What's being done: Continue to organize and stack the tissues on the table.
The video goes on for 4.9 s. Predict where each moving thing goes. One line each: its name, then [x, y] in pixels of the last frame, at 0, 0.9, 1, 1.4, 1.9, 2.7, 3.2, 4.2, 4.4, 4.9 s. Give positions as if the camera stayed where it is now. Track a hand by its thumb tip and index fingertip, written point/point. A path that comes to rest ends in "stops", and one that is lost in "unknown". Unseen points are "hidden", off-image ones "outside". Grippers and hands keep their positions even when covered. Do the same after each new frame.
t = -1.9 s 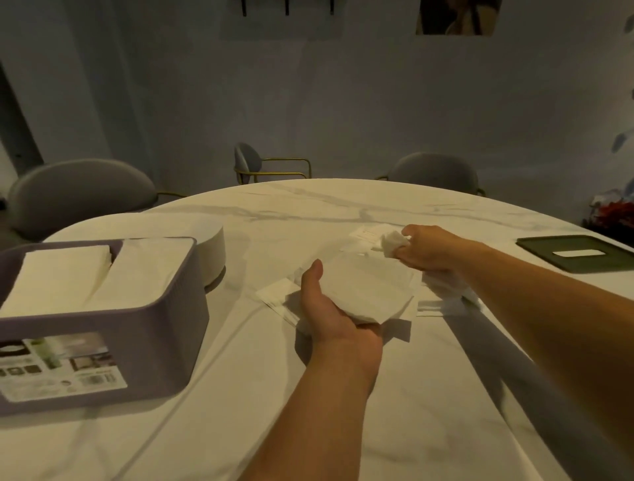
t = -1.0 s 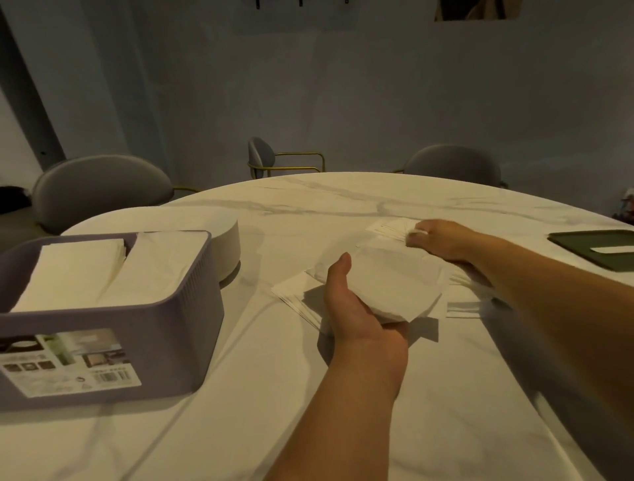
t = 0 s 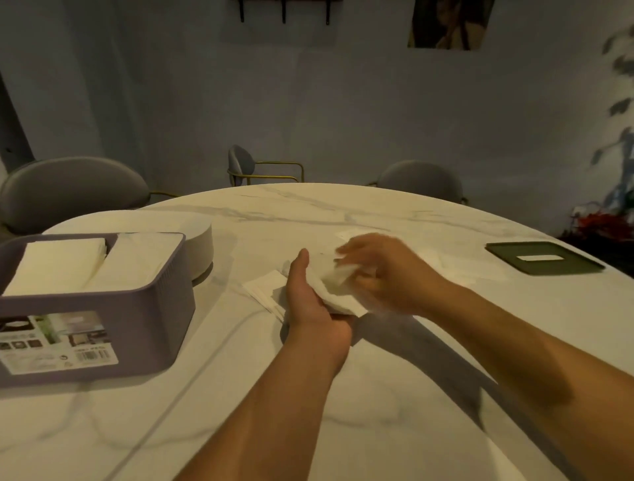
stack of white tissues: [329, 286] [344, 280] [344, 280] [347, 280] [365, 287] [367, 274] [398, 277] [408, 300] [407, 300] [422, 314]
white tissue: hidden [361, 239] [364, 229] [391, 204] [414, 204] [357, 239] hidden hidden hidden hidden
left hand: [317, 244]/[335, 250] [317, 256]/[329, 257] [317, 254]/[331, 257] [323, 254]/[334, 256] [333, 253]/[342, 254] [348, 254]/[351, 251] [378, 286]/[353, 249] [400, 297]/[371, 245] [401, 297]/[371, 246] [417, 312]/[405, 273]
right hand: [341, 268]/[329, 259] [366, 254]/[371, 255] [369, 245]/[373, 243] [417, 198]/[438, 177] [419, 204]/[426, 204] [378, 257]/[377, 262] [415, 279]/[426, 241] [448, 245]/[443, 242] [451, 240]/[444, 237] [505, 265]/[519, 255]

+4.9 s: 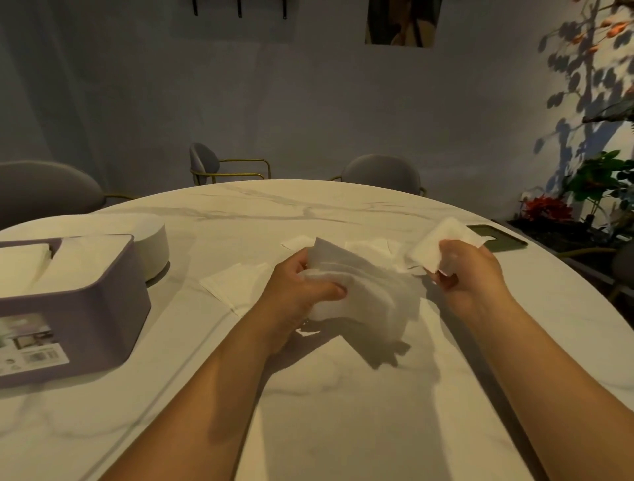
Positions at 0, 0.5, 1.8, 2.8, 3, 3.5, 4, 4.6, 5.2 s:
stack of white tissues: [359, 293] [362, 297] [338, 276] [346, 283] [344, 285] [340, 282] [343, 282] [340, 279] [343, 284]
left hand: [353, 291]/[344, 258] [352, 292]/[327, 243] [330, 270]/[311, 247] [344, 285]/[324, 231] [329, 282]/[324, 248] [332, 281]/[321, 233] [305, 247]/[309, 250] [338, 288]/[308, 225] [350, 282]/[346, 278]
right hand: [435, 246]/[447, 236] [364, 276]/[358, 277] [344, 274]/[349, 244] [343, 267]/[350, 233] [355, 270]/[361, 240] [350, 261]/[353, 235] [367, 248]/[362, 241] [342, 286]/[362, 238] [346, 230]/[363, 220]

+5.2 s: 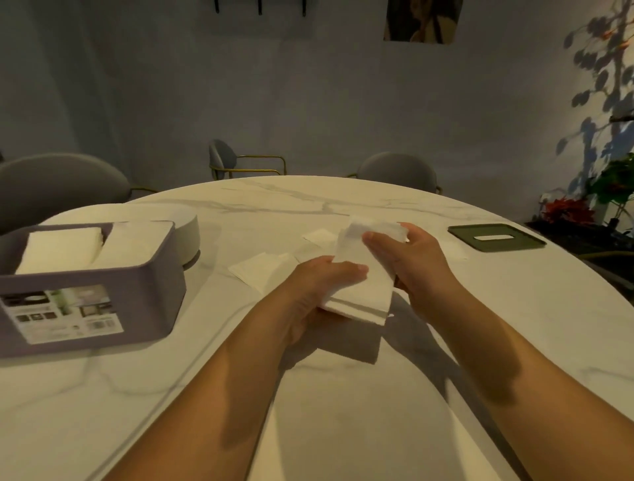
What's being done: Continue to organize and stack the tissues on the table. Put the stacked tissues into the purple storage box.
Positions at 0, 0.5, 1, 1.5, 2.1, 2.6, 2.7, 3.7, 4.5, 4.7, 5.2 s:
stack of white tissues: [365, 273] [172, 214] [3, 212] [33, 239] [53, 258] [53, 250] stops
stack of white tissues: hidden hidden hidden hidden hidden hidden hidden [349, 250] [404, 237] [393, 206] [296, 270]
left hand: [371, 270]/[366, 268] [170, 182]/[181, 189] [19, 202]/[14, 195] [43, 256]/[39, 199] [40, 268]/[68, 253] [139, 189]/[134, 185] [198, 183]/[194, 179] [302, 258]/[295, 247] [313, 250]/[316, 244] [309, 232]/[341, 240] [265, 244]/[310, 244]
right hand: [368, 222]/[383, 213] [192, 180]/[203, 200] [45, 210]/[60, 217] [54, 260]/[97, 258] [66, 278]/[70, 246] [223, 183]/[233, 194] [273, 199]/[278, 209] [368, 250]/[362, 250] [427, 221]/[429, 225] [385, 218]/[390, 204] [372, 282]/[377, 237]

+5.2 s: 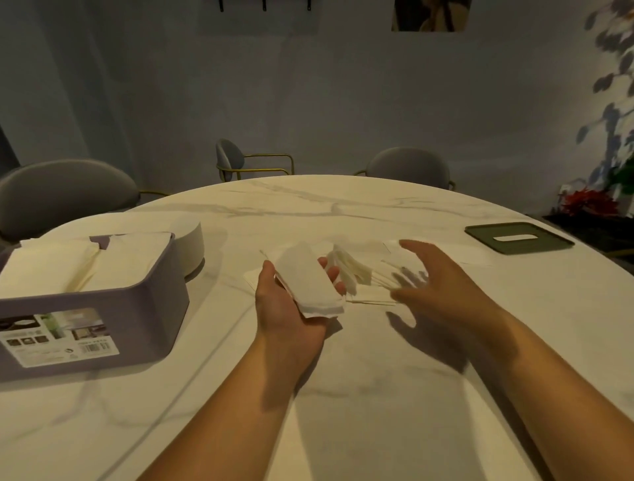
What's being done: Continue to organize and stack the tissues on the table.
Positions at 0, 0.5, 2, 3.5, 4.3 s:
stack of white tissues: [305, 281] [305, 282] [349, 284] [269, 278] [339, 293]
small bunch of white tissues: [367, 266] [379, 262] hidden hidden hidden
white tissue: hidden hidden hidden [359, 282] [386, 237]
left hand: [272, 254]/[319, 251] [272, 251]/[323, 258] [340, 271]/[365, 261] [259, 259]/[279, 254] [329, 264]/[346, 264]
right hand: [386, 292]/[391, 242] [409, 259]/[410, 265] [385, 241]/[374, 265] [342, 283]/[341, 264] [365, 250]/[380, 203]

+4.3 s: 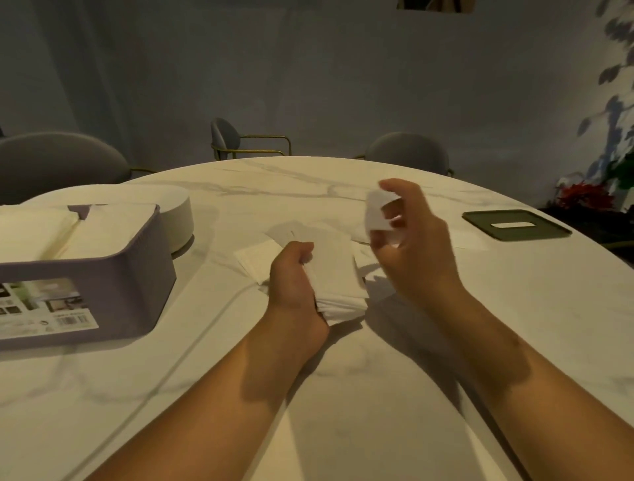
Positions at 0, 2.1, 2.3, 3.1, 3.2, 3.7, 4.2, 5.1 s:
stack of white tissues: [332, 273] hidden [335, 287] [340, 292] [341, 291] [321, 265] [327, 266] [331, 278]
white tissue: hidden [321, 263] [338, 252] [341, 245] [340, 244] hidden hidden hidden
white tissue: [427, 235] [427, 235] [427, 235] [427, 235] [427, 235] [427, 235] [401, 232] [331, 246]
right hand: [360, 229]/[377, 180] [334, 256]/[319, 245] [340, 258]/[338, 236] [340, 256]/[343, 226] [345, 254]/[336, 243] [403, 242]/[407, 223] [404, 243]/[417, 231] [363, 288]/[340, 260]

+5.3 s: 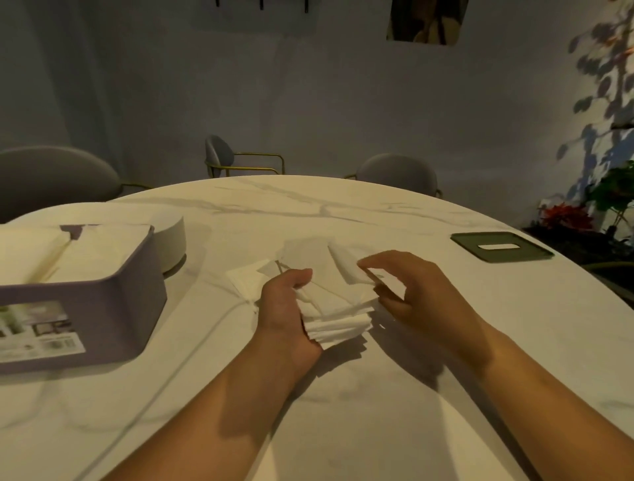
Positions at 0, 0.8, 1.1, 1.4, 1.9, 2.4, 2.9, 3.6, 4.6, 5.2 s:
stack of white tissues: [327, 293] [337, 293] [332, 292] [328, 292] [326, 291] [329, 296] [330, 292] [353, 258] [360, 292] [358, 294]
white tissue: [352, 264] [389, 286] [392, 285] [402, 291] [380, 305] [393, 268] [333, 263] hidden hidden hidden
left hand: [322, 275]/[325, 275] [341, 284]/[350, 273] [334, 285]/[348, 274] [329, 283]/[341, 272] [322, 280]/[336, 269] [328, 281]/[339, 272] [330, 262]/[351, 266] [338, 281]/[317, 246] [342, 261]/[330, 236] [309, 264]/[312, 271]
right hand: [367, 285]/[352, 258] [381, 269]/[378, 258] [397, 272]/[397, 271] [424, 268]/[407, 268] [352, 317]/[346, 304] [398, 269]/[397, 278] [329, 278]/[320, 273] [378, 265]/[382, 239] [364, 285]/[379, 238] [364, 288]/[380, 233]

